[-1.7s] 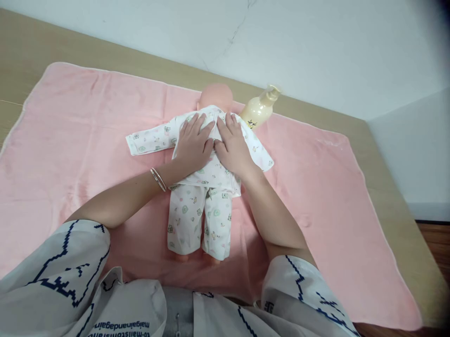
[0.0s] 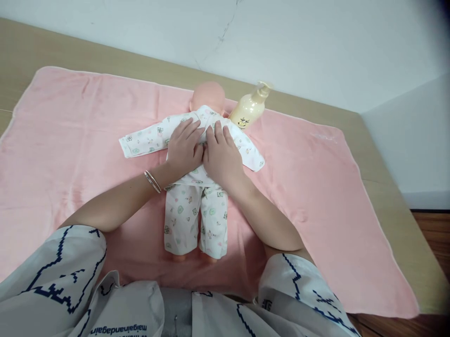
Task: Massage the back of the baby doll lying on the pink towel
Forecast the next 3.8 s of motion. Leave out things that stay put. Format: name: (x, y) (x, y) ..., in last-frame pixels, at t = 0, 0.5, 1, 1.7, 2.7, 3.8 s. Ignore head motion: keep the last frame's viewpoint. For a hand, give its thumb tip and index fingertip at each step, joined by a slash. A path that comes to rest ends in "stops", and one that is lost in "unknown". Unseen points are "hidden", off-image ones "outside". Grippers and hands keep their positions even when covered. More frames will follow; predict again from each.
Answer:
left hand: (199, 143)/(205, 129) (199, 142)/(206, 132) (201, 143)/(205, 127) (203, 137)/(204, 125) (199, 134)/(200, 120) (223, 62)/(255, 71)
right hand: (207, 146)/(208, 127) (207, 146)/(205, 125) (209, 145)/(204, 121) (222, 133)/(217, 115) (205, 138)/(201, 123) (249, 114)/(260, 78)

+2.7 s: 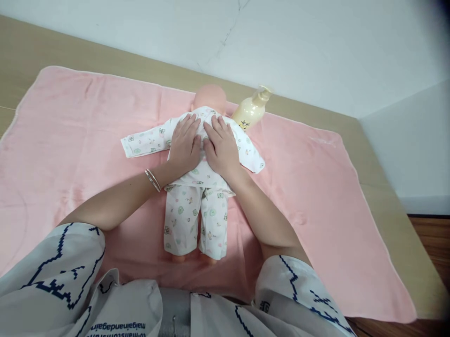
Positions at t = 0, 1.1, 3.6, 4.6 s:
left hand: (200, 135)/(202, 121) (226, 65)/(257, 75) (234, 123)/(294, 143) (195, 116)/(200, 116)
right hand: (206, 140)/(202, 124) (250, 117)/(262, 81) unknown

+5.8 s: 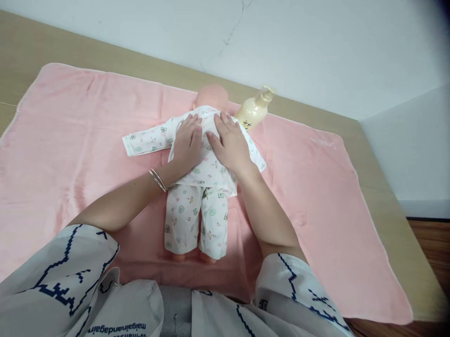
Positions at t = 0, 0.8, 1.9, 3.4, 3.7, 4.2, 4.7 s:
left hand: (198, 127)/(204, 119) (207, 134)/(207, 122) (203, 138)/(209, 135) (203, 137)/(208, 127) (202, 138)/(206, 131) (205, 141)/(211, 136) (205, 136)/(206, 122)
right hand: (208, 133)/(212, 116) (213, 134)/(223, 123) (212, 142)/(217, 126) (210, 137)/(213, 118) (210, 139)/(215, 124) (213, 140)/(216, 127) (209, 136)/(215, 116)

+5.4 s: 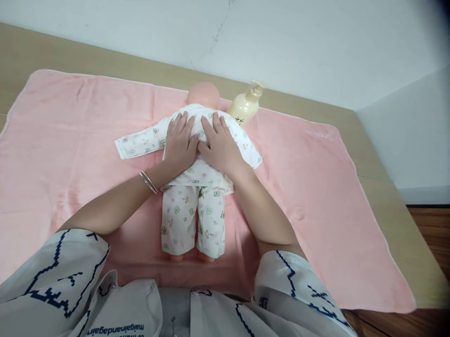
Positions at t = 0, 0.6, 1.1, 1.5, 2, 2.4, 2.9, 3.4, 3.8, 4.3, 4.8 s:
left hand: (196, 134)/(196, 119) (196, 139)/(197, 119) (194, 140)/(199, 129) (199, 138)/(200, 123) (199, 137)/(199, 120) (198, 139)/(201, 124) (192, 136)/(191, 118) (192, 135)/(193, 121) (196, 135)/(195, 123) (212, 66)/(234, 76) (207, 68)/(238, 71)
right hand: (201, 144)/(202, 119) (204, 136)/(206, 120) (200, 145)/(208, 122) (201, 136)/(207, 117) (202, 133)/(205, 115) (206, 140)/(205, 123) (200, 138)/(194, 118) (200, 140)/(193, 119) (200, 137)/(195, 121) (251, 90)/(265, 53) (242, 100)/(252, 76)

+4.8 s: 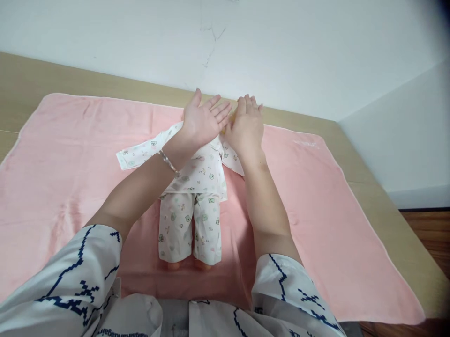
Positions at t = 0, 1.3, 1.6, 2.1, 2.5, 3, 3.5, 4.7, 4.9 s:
right hand: (230, 116)/(238, 97) (160, 249)/(156, 190) (161, 281)/(134, 236) (163, 263)/(148, 205) (175, 197)/(169, 152) (189, 157)/(180, 139) (192, 156)/(186, 140) (196, 144)/(202, 128) (196, 147)/(196, 133)

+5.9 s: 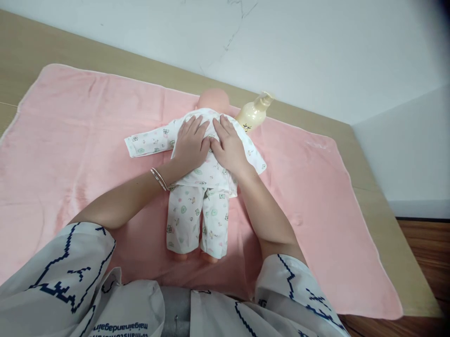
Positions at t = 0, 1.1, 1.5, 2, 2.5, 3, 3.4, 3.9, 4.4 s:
right hand: (211, 138)/(212, 120) (214, 140)/(213, 126) (213, 139)/(221, 121) (212, 138)/(220, 120) (212, 138)/(218, 121) (212, 138)/(217, 127) (212, 138)/(217, 126) (209, 139)/(217, 119) (210, 141)/(215, 128)

